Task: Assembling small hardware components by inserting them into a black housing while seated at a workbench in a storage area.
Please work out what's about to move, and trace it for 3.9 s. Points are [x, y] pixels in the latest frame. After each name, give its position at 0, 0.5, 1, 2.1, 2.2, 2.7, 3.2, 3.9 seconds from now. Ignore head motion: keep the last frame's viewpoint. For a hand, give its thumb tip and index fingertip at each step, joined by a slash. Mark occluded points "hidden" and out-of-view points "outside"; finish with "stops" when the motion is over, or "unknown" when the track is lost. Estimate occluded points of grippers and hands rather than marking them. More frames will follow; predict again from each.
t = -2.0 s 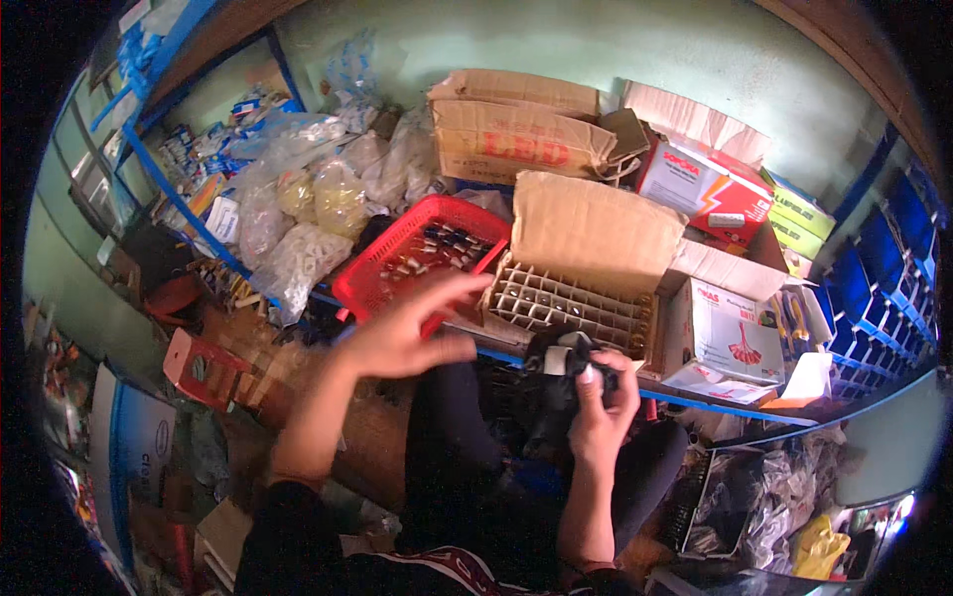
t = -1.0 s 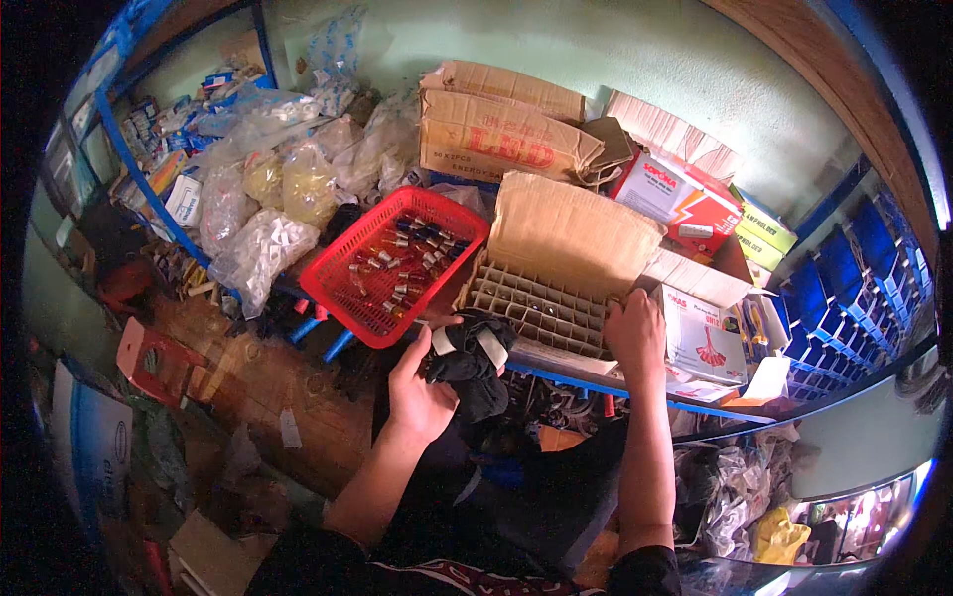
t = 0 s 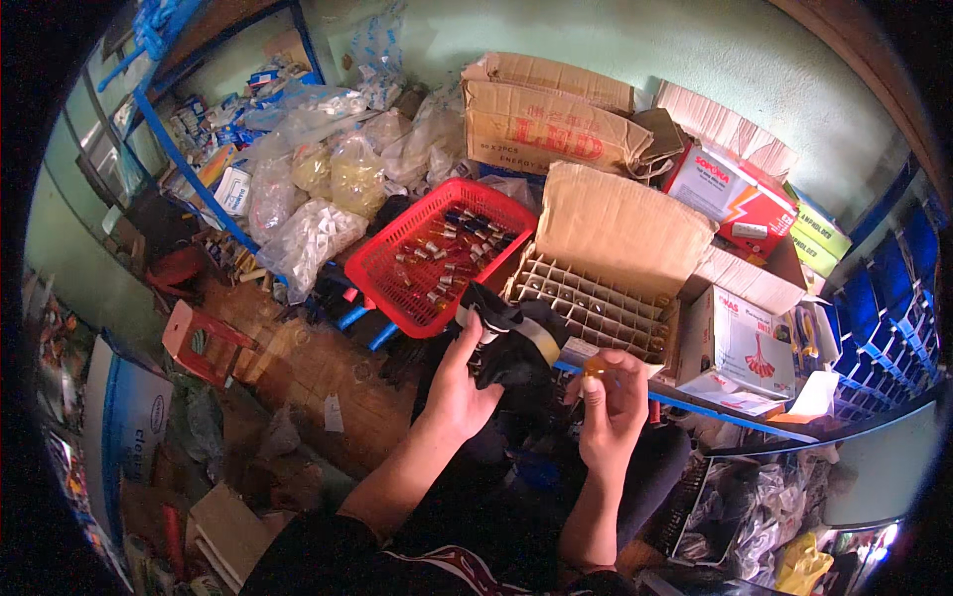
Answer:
black cloth with white stripe: [515, 346] [534, 368] [532, 387] [535, 395] [537, 395] [533, 355] [536, 391] [528, 391]
small amber light bulb: [591, 368] [567, 372] [555, 371] [567, 375] [573, 372] [575, 390] [569, 372] [561, 381]
left hand: [472, 319]/[501, 310] [449, 316]/[506, 338] [540, 388]/[542, 359] [534, 372]/[541, 364] [536, 368]/[537, 361] [507, 322]/[528, 317] [538, 407]/[551, 363] [539, 382]/[538, 363]
right hand: [580, 378]/[595, 356] [559, 377]/[565, 367] [561, 373]/[562, 376] [550, 385]/[562, 356] [559, 382]/[567, 356] [559, 399]/[575, 376] [566, 377]/[571, 350] [553, 384]/[564, 366]

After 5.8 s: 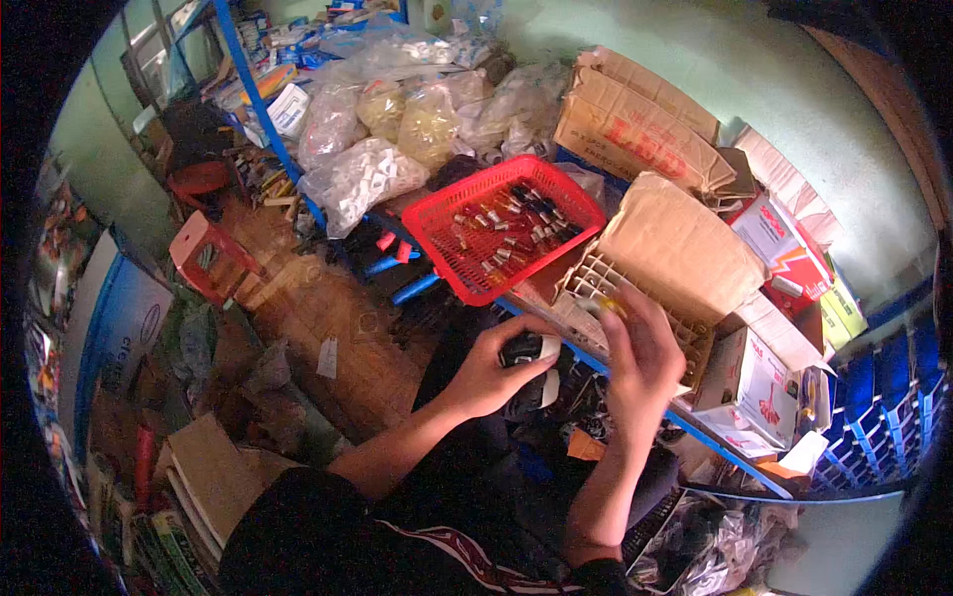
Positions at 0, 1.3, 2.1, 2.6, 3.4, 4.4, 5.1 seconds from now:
black cloth with white stripe: [527, 368] [551, 362] [568, 355] [620, 325] [604, 336] [609, 351] [603, 366]
small amber light bulb: hidden hidden hidden [705, 365] [634, 394] [606, 353] [605, 351]
left hand: [551, 360]/[550, 342] [561, 340]/[562, 327] [580, 335]/[583, 321] [627, 297]/[630, 285] [550, 260]/[609, 301] [617, 354]/[627, 317] [614, 334]/[610, 339]
right hand: [607, 317]/[619, 293] [691, 361]/[693, 352] [698, 352]/[704, 341] [695, 372]/[707, 369] [644, 381]/[659, 376] [601, 378]/[622, 348] [606, 364]/[599, 388]

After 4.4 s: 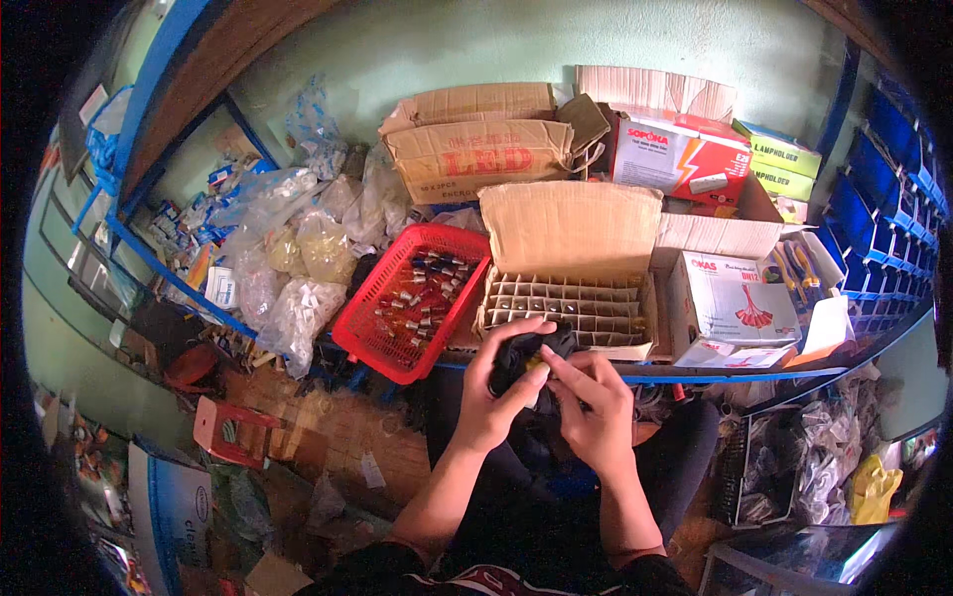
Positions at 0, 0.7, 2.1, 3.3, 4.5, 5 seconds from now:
black cloth with white stripe: [529, 365] [533, 379] [540, 384] [529, 383] [534, 391] [546, 400]
small amber light bulb: [536, 365] [539, 361] [544, 391] [542, 362] [556, 365] [570, 375]
left hand: [535, 365]/[533, 325] [526, 347]/[530, 352] [516, 353]/[530, 370] [560, 367]/[548, 363] [515, 360]/[543, 342] [556, 386]/[558, 362]
right hand: [547, 388]/[546, 354] [544, 373]/[555, 396] [554, 379]/[559, 411] [557, 389]/[563, 339] [550, 379]/[569, 358] [570, 371]/[580, 377]

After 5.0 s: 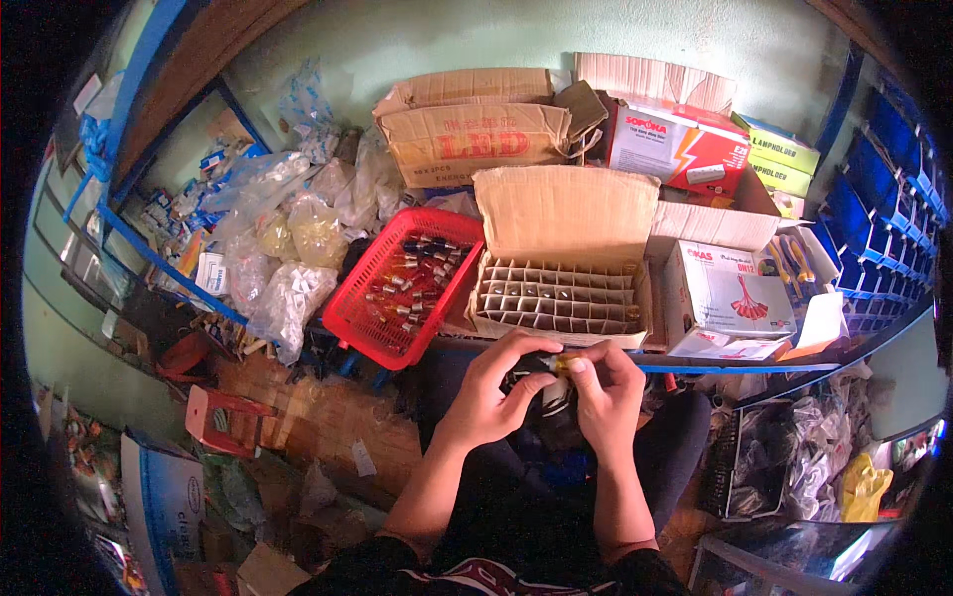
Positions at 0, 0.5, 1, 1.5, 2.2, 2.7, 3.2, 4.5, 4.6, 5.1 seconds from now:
black cloth with white stripe: [539, 387] [537, 389] [533, 391] [517, 394] [517, 370] [624, 345] [609, 357] [506, 327] [512, 326] [521, 359]
small amber light bulb: [563, 362] [558, 363] [554, 361] [548, 355] [444, 311] hidden hidden hidden hidden hidden
small amber light bulb: hidden hidden hidden hidden hidden hidden hidden [634, 287] [602, 319] [577, 331]
left hand: [549, 373]/[551, 348] [537, 352]/[536, 346] [528, 349]/[529, 343] [529, 371]/[524, 333] [439, 320]/[435, 302] [403, 306]/[404, 287] [537, 293]/[542, 268] [452, 305]/[487, 296] [454, 302]/[497, 294] [501, 337]/[517, 315]
right hand: [563, 358]/[573, 364] [545, 379]/[567, 353] [554, 374]/[562, 354] [557, 370]/[564, 351] [531, 384]/[534, 354] [642, 349]/[659, 320] [620, 384]/[636, 343] [640, 296]/[645, 289] [621, 314]/[620, 302] [558, 355]/[556, 336]

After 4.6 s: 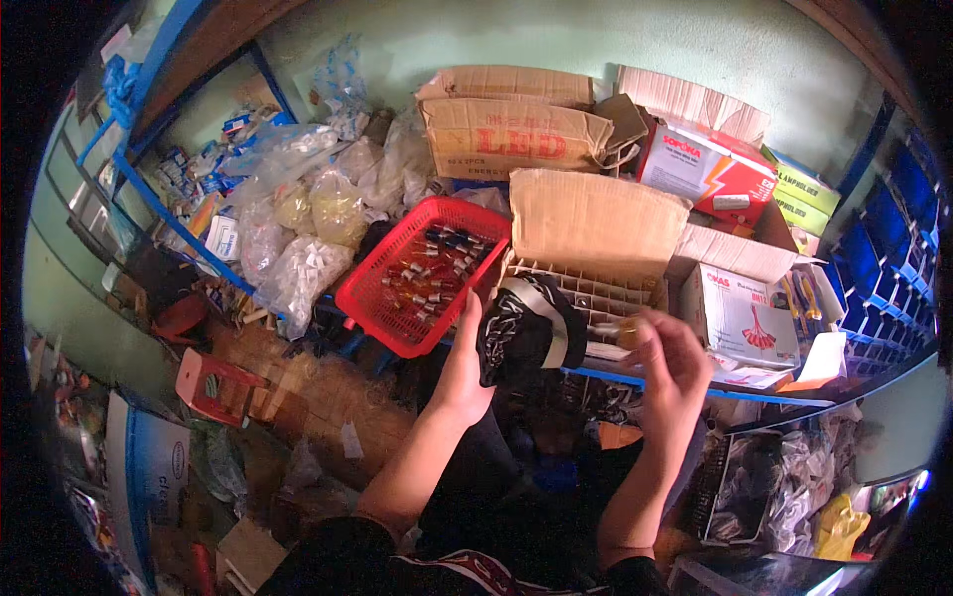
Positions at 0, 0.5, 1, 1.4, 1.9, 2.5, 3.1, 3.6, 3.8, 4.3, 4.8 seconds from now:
black cloth with white stripe: [532, 328] [538, 362] [532, 376] [525, 371] [527, 382] [516, 346] [536, 354] [538, 378] [539, 380] [534, 382] [489, 376]
small amber light bulb: [622, 331] [596, 340] [572, 348] [562, 364] [575, 350] [615, 361] [561, 353] [555, 362] [565, 363] [553, 335] [541, 307]
left hand: [478, 296]/[520, 294] [522, 338]/[539, 318] [547, 375]/[545, 352] [536, 370]/[538, 346] [545, 372]/[546, 350] [524, 330]/[517, 312] [543, 375]/[541, 307] [557, 385]/[561, 346] [555, 377]/[555, 348] [549, 365]/[546, 355] [493, 342]/[494, 335]
right hand: [642, 328]/[641, 317] [575, 361]/[575, 342] [570, 355]/[571, 346] [562, 367]/[568, 352] [567, 361]/[576, 342] [607, 367]/[613, 336] [570, 365]/[569, 344] [569, 359]/[572, 358] [565, 364]/[568, 360] [564, 356]/[563, 380] [552, 321]/[555, 310]

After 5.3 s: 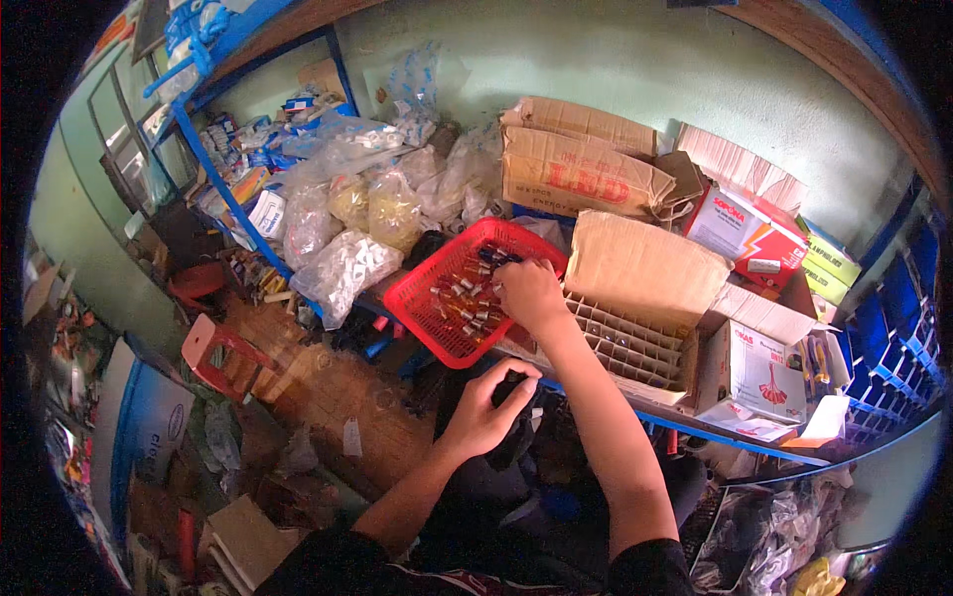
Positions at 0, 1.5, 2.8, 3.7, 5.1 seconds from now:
black cloth with white stripe: [515, 410] [554, 385] [572, 389] [578, 403] [574, 404]
small amber light bulb: hidden [633, 358] [585, 376] [585, 378] [561, 365]
left hand: [530, 382]/[533, 376] [551, 352]/[559, 345] [589, 391]/[588, 364] [590, 393]/[592, 367] [574, 376]/[570, 362]
right hand: [502, 288]/[502, 284] [638, 364]/[647, 342] [608, 366]/[599, 386] [597, 383]/[597, 380] [562, 409]/[593, 368]

